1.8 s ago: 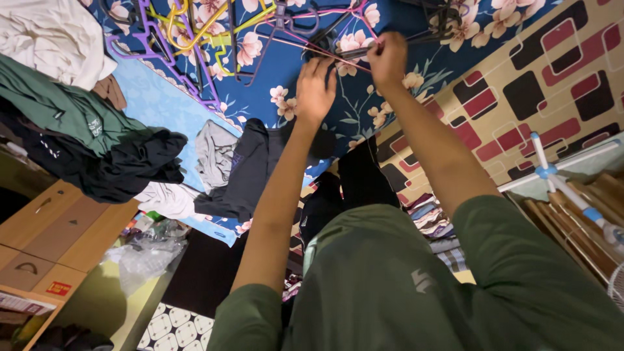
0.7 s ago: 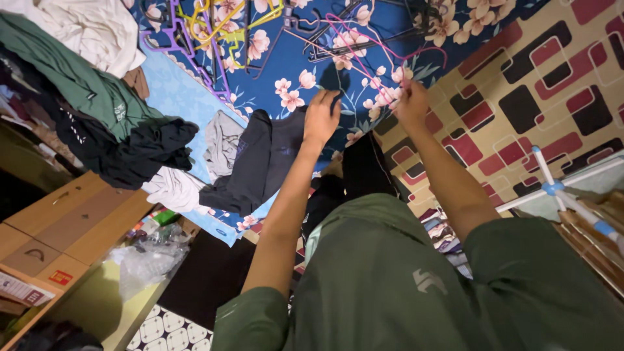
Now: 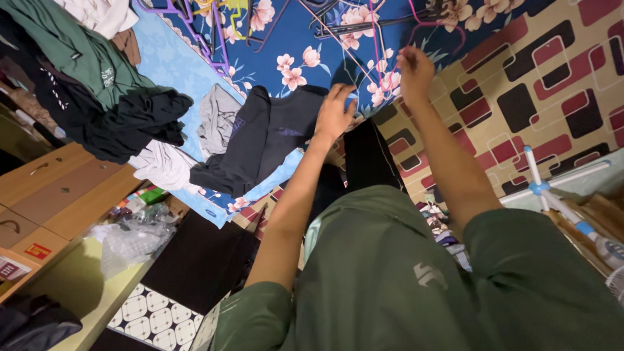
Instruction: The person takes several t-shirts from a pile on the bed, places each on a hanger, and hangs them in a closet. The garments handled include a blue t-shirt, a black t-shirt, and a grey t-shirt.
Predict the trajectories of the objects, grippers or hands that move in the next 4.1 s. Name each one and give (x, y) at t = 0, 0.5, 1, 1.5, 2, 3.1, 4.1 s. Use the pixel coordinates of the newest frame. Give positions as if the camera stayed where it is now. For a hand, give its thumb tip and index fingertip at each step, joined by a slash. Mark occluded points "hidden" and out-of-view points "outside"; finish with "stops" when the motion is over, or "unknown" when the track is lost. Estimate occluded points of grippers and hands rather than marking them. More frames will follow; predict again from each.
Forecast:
bright pink hanger: (398, 34) (348, 56) (303, 122) (299, 116) (321, 66) (275, 210) (273, 321)
black t-shirt with purple print: (265, 139) (265, 139) (265, 139) (265, 139) (265, 139) (247, 207) (298, 294)
pale pink thin hanger: (353, 47) (354, 41) (343, 34) stops
left hand: (354, 102)/(354, 86) (317, 88)/(301, 73) (301, 122)/(304, 112) (268, 128)/(264, 121) (276, 111)/(273, 97) (256, 280)/(255, 283) outside
right hand: (400, 57)/(402, 53) (372, 76)/(369, 73) (335, 116)/(331, 110) (322, 89)/(322, 91) (346, 47)/(346, 54) (280, 244)/(257, 235) (298, 320)/(287, 318)

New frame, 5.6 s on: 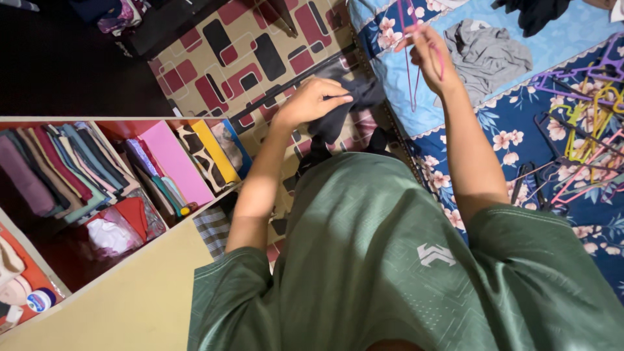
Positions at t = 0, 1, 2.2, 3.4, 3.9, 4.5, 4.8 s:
bright pink hanger: (411, 49) (345, 75) (358, 73) (350, 60) (340, 52) (313, 40) (330, 31)
black t-shirt with purple print: (343, 99) (352, 107) (356, 89) (346, 82) (336, 82) (345, 66) (345, 62)
left hand: (348, 101)/(347, 96) (329, 114)/(327, 109) (335, 107)/(333, 92) (320, 84)/(321, 73) (304, 78)/(302, 68) (267, 74)/(262, 65) (282, 67)/(279, 57)
right hand: (414, 35)/(407, 29) (377, 44)/(355, 64) (361, 63)/(379, 75) (352, 60)/(362, 67) (345, 50)/(350, 50) (432, 17)/(434, 15) (412, 8)/outside

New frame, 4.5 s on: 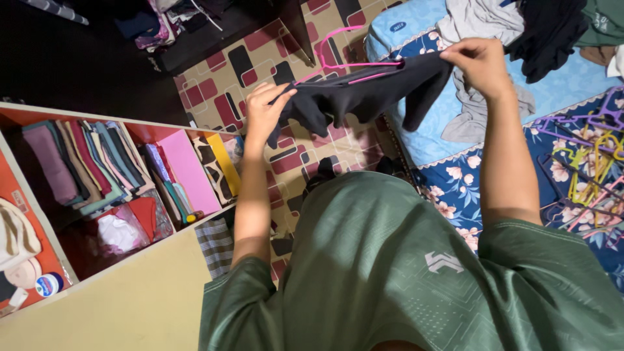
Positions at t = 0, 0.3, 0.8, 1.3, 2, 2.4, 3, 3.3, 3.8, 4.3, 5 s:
bright pink hanger: (336, 66) (353, 59) (364, 65) (365, 59) (356, 54) (342, 50) (404, 52) (407, 38) outside outside (363, 36)
black t-shirt with purple print: (361, 94) (362, 89) (346, 96) (364, 90) (355, 90) (369, 85) (402, 88) (411, 105) (440, 69) (416, 67) (328, 85)
left hand: (293, 92)/(289, 84) (307, 87)/(306, 78) (317, 87)/(318, 71) (319, 95)/(317, 87) (305, 85)/(301, 80) (292, 83)/(287, 77) (375, 93)/(369, 88) (430, 111)/(421, 88) (364, 41)/(349, 0) (329, 25)/(321, 20) (264, 64)/(256, 63)
right hand: (444, 56)/(446, 55) (428, 47)/(432, 34) (369, 60)/(371, 60) (378, 46)/(381, 48) (409, 57)/(409, 30) (450, 46)/(448, 43) (406, 69)/(399, 57) (406, 52)/(398, 53) (461, 12)/(450, 22) outside/(453, 14) (378, 21)/(377, 31)

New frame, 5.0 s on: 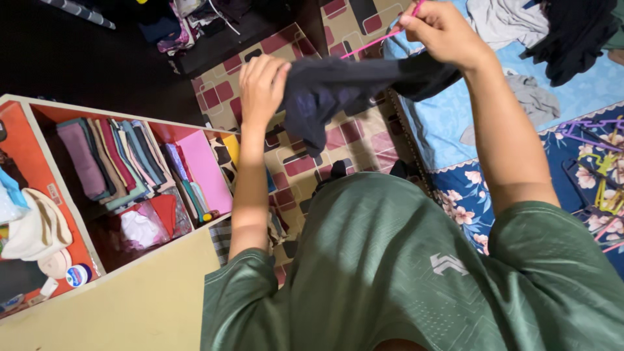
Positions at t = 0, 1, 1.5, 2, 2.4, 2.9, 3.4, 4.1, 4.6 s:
bright pink hanger: (388, 37) (384, 34) (373, 26) (343, 28) (354, 33) (355, 36) (337, 41) (365, 52) (344, 53)
black t-shirt with purple print: (351, 86) (376, 88) (379, 83) (382, 71) (389, 73) (363, 86) (358, 82) (349, 96) (321, 97)
left hand: (289, 65)/(281, 64) (313, 59)/(313, 47) (328, 53)/(327, 48) (303, 59)/(302, 53) (313, 66)/(316, 59) (309, 68)/(310, 63) (297, 72)/(298, 66) (312, 88)/(309, 74) (255, 124)/(242, 111)
right hand: (404, 22)/(402, 32) (398, 20)/(402, 35) (434, 44)/(451, 23) (475, 36)/(480, 36) (484, 14)/(490, 3) (420, 57)/(433, 39) (440, 34)/(444, 32) (372, 46)/(374, 45) (354, 50)/(355, 54)

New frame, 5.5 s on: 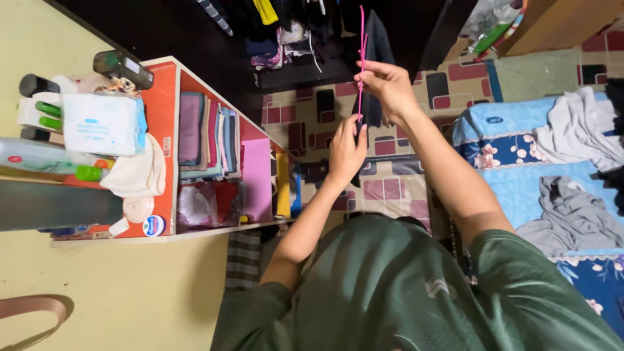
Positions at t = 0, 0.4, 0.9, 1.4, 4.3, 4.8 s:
bright pink hanger: (362, 73) (351, 36) outside outside hidden hidden
black t-shirt with purple print: (372, 102) (359, 85) (347, 33) outside outside outside
left hand: (364, 128)/(359, 116) (349, 86)/(347, 74) outside outside outside outside
right hand: (364, 74)/(360, 64) (352, 44)/(347, 42) outside outside unknown

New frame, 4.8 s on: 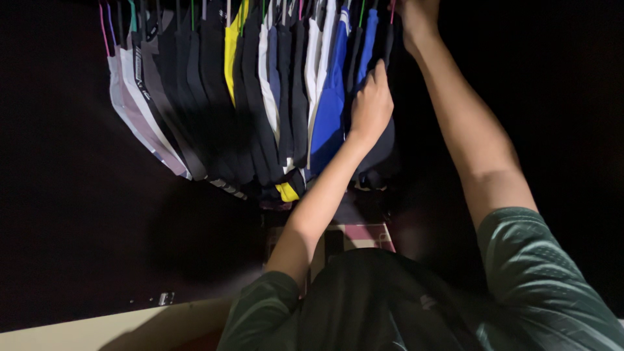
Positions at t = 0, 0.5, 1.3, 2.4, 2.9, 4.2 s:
left hand: (380, 86)/(378, 61) (384, 114)/(374, 102) (352, 186)/(351, 175) (451, 287)/(451, 284) outside outside

